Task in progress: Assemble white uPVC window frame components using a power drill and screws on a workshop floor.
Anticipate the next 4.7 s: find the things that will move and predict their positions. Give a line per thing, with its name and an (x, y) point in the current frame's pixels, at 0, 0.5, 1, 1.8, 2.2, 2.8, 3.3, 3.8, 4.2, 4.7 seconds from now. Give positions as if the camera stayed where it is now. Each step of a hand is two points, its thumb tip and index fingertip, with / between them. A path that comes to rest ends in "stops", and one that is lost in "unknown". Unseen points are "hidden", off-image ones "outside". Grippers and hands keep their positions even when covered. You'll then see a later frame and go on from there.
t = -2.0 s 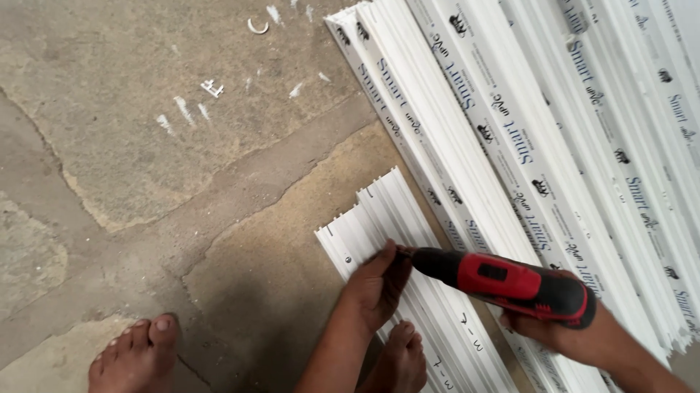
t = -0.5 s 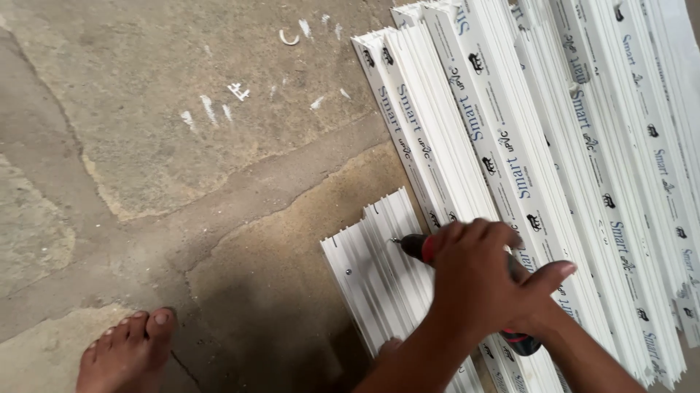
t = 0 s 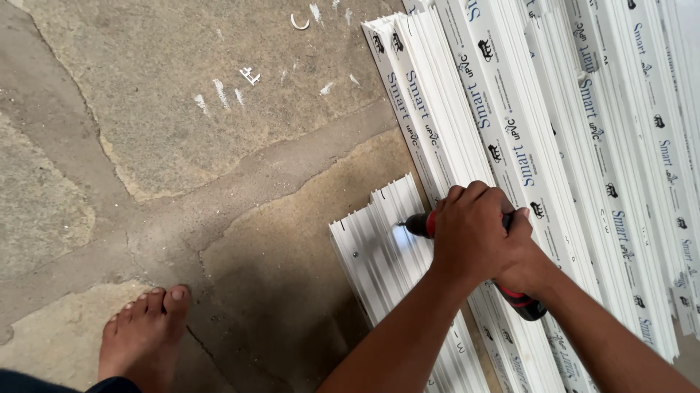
red and black cordless drill: (470, 235) (473, 228) (471, 229) (470, 229) (487, 228) (470, 253) (535, 270) outside hidden hidden
short white uPVC profile marked 7-W: (399, 344) (399, 344) (399, 344) (399, 344) (399, 344) (399, 344) (399, 344) (399, 344) (464, 297) (435, 273)
left hand: (524, 217)/(503, 218) (522, 213)/(504, 213) (519, 216)/(501, 217) (517, 215)/(501, 216) (535, 220)/(506, 200) (441, 264)/(427, 252) (432, 266)/(414, 253) (628, 231)/(592, 207) (415, 262)/(435, 243) (395, 257)/(430, 236)
right hand: (473, 258)/(471, 243) (468, 252)/(466, 234) (461, 250)/(461, 235) (459, 251)/(471, 229) (487, 249)/(483, 239) (468, 273)/(460, 240) (531, 305)/(538, 284) outside (357, 352)/(365, 345) (425, 337)/(470, 314)

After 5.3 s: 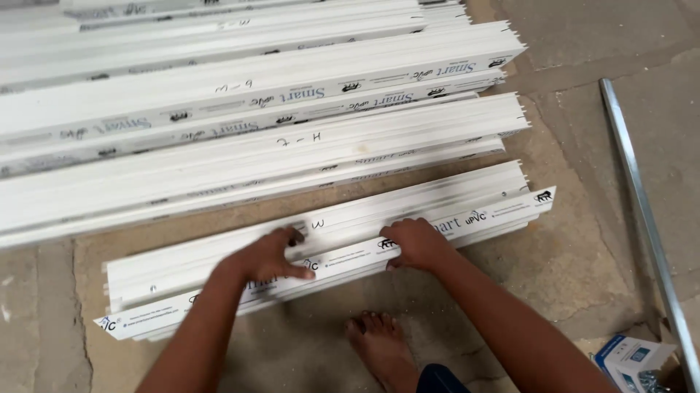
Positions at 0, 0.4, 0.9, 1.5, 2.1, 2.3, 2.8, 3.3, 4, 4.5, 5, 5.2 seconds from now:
short white uPVC profile marked 7-W: (339, 262) (351, 277) (353, 278) (383, 292) (381, 294) (363, 295) (345, 299) (348, 311) (348, 311) (362, 319) (347, 238) (342, 232)
short white uPVC profile marked 7-W: (328, 227) (328, 227) (328, 227) (328, 227) (328, 227) (328, 227) (328, 227) (319, 243) (332, 251) (334, 251) (334, 214) (330, 208)
left hand: (313, 282)/(298, 244) (308, 286)/(288, 254) (308, 290)/(284, 261) (347, 299)/(312, 275) (344, 315)/(312, 283) (327, 327)/(302, 282) (314, 349)/(284, 280) (290, 285)/(257, 232) (311, 349)/(290, 295) (288, 380)/(269, 313) (277, 288)/(247, 222) (268, 278)/(251, 215)
right hand: (392, 271)/(389, 243) (391, 269)/(381, 238) (389, 270)/(380, 240) (405, 280)/(397, 249) (406, 292)/(394, 258) (403, 286)/(390, 263) (384, 314)/(377, 257) (386, 256)/(370, 197) (415, 301)/(394, 244) (441, 318)/(417, 265) (402, 244)/(402, 194) (408, 234)/(393, 187)

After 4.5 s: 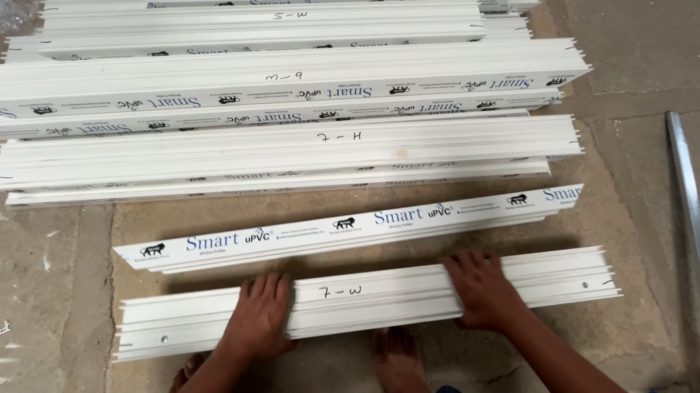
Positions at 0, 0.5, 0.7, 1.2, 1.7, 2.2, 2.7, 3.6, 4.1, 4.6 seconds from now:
short white uPVC profile marked 7-W: (366, 300) (366, 217) (362, 210) (359, 256) (351, 260) (356, 262) (358, 262) (361, 262) (356, 263) (355, 264)
short white uPVC profile marked 7-W: (359, 229) (366, 192) (362, 186) (359, 286) (349, 285) (357, 288) stops
left hand: (292, 340)/(286, 275) (296, 253)/(278, 185) (290, 242)/(282, 178) (278, 298)/(282, 226) (280, 304)/(279, 227) (278, 309)/(279, 231) (279, 310)/(279, 231) (283, 310)/(282, 231) stops
right hand: (459, 322)/(444, 261) (433, 237)/(441, 182) (441, 227)/(433, 174) (450, 284)/(429, 221) (442, 287)/(423, 221) (442, 288)/(422, 224) (444, 289)/(424, 225) (449, 288)/(427, 224) (447, 284)/(423, 222) (445, 282)/(421, 221)

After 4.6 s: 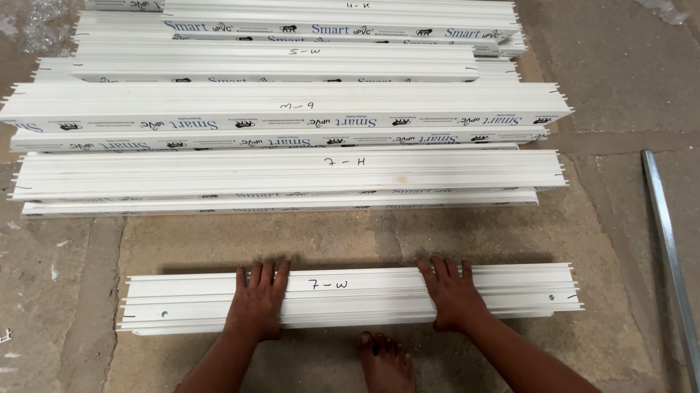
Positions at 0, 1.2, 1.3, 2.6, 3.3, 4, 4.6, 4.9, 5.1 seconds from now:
short white uPVC profile marked 7-W: (352, 297) (356, 193) stops
short white uPVC profile marked 7-W: (352, 324) (353, 214) stops
long white uPVC profile marked 7-H: (295, 174) (339, 182) (338, 179) (357, 315) stops
long white uPVC profile marked 7-H: (290, 203) (290, 203) (290, 203) (290, 203) (344, 192) (373, 205) (299, 381) (279, 356) (268, 302)
left hand: (277, 334)/(282, 260) (268, 212)/(274, 166) (269, 207)/(275, 158) (281, 245)/(273, 227) (287, 212)/(282, 183) (247, 210)/(243, 172) (191, 365)/(197, 263) (229, 377)/(223, 300) (241, 344)/(235, 281)
right hand: (441, 324)/(421, 259) (458, 220)/(449, 176) (461, 219)/(450, 172) (450, 257)/(451, 224) (459, 238)/(452, 192) (491, 256)/(468, 200) (474, 365)/(445, 276) (434, 364)/(416, 297) (415, 345)/(407, 285)

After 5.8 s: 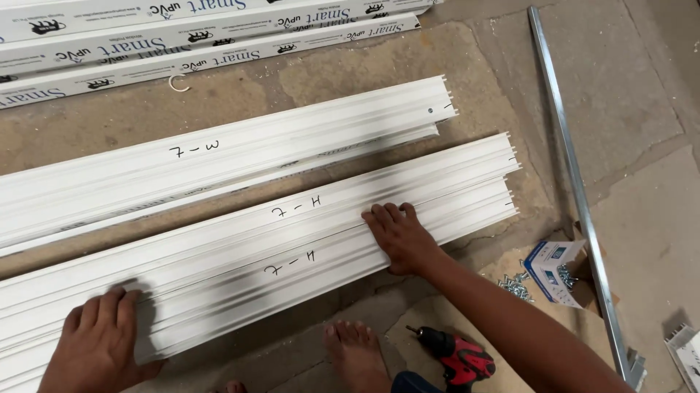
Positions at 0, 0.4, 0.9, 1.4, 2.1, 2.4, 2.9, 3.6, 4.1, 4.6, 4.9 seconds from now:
long white uPVC profile marked 7-H: (235, 242) (222, 248) (188, 250) (187, 243) (195, 233) (283, 197) stops
long white uPVC profile marked 7-H: (235, 295) (224, 296) (226, 281) (226, 281) (226, 281) (226, 281) (226, 281) (226, 281) (323, 256) (317, 233) (319, 243)
long galvanized steel bar: (580, 202) (580, 202) (580, 202) (580, 202) (580, 202) (580, 202) outside (636, 232) (694, 97) (651, 35) (615, 34)
long galvanized steel bar: hidden hidden hidden hidden hidden hidden (568, 217) (529, 215) (542, 126) (539, 88) (529, 83)
left hand: (159, 367)/(127, 293) (96, 356)/(80, 305) (346, 317)/(356, 321) (347, 316)/(355, 319) (346, 317)/(357, 317) (324, 298)/(337, 298) (351, 194)/(362, 200) (372, 229)/(350, 215) (454, 243)/(435, 236) (440, 257)/(423, 251) (432, 260)/(422, 261)
right hand: (393, 255)/(368, 213) (369, 266)/(342, 225) (473, 188)/(489, 179) (472, 191)/(469, 190) (466, 195)/(468, 193) (468, 265)/(479, 247) (567, 343)/(584, 335) (479, 374)/(487, 379) (502, 196)/(497, 219) (459, 211)/(470, 211) (439, 216)/(449, 221)

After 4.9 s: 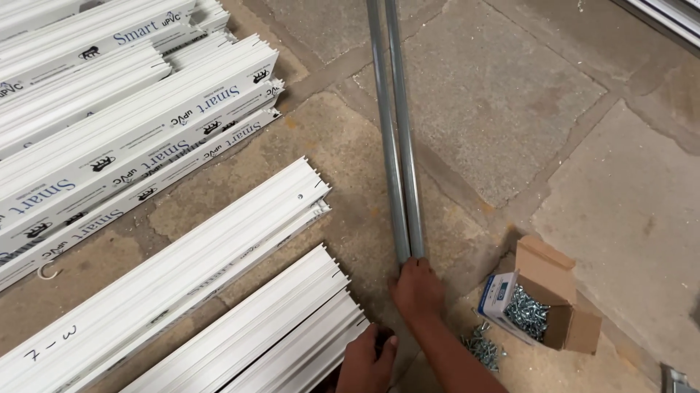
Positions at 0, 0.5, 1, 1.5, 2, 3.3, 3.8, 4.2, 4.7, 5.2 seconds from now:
long white uPVC profile marked 7-H: (284, 362) (267, 377) (267, 377) (260, 391) outside (267, 386) (270, 385) (269, 386) (267, 382) (258, 387)
long galvanized steel bar: (387, 131) (369, 174) (431, 150) (507, 173) (497, 179) (496, 193) (506, 199) (500, 194) (488, 203) (434, 255)
long galvanized steel bar: (404, 131) (421, 176) stops
left hand: (394, 339)/(389, 339) (385, 281)/(366, 291) (395, 308)/(375, 299) (361, 352)/(347, 300) (350, 342)/(353, 307) (369, 368)/(326, 303) (371, 359)/(328, 298) (369, 351)/(327, 294) (370, 346)/(327, 286) (367, 347)/(327, 285)
right hand: (395, 276)/(408, 275) (377, 315)/(377, 317) (396, 220)/(388, 229) (455, 205)/(451, 219) (441, 214)/(440, 228) (446, 221)/(438, 236) (438, 251)/(428, 261) (422, 264)/(404, 268) (444, 255)/(423, 265) (443, 268)/(425, 280)

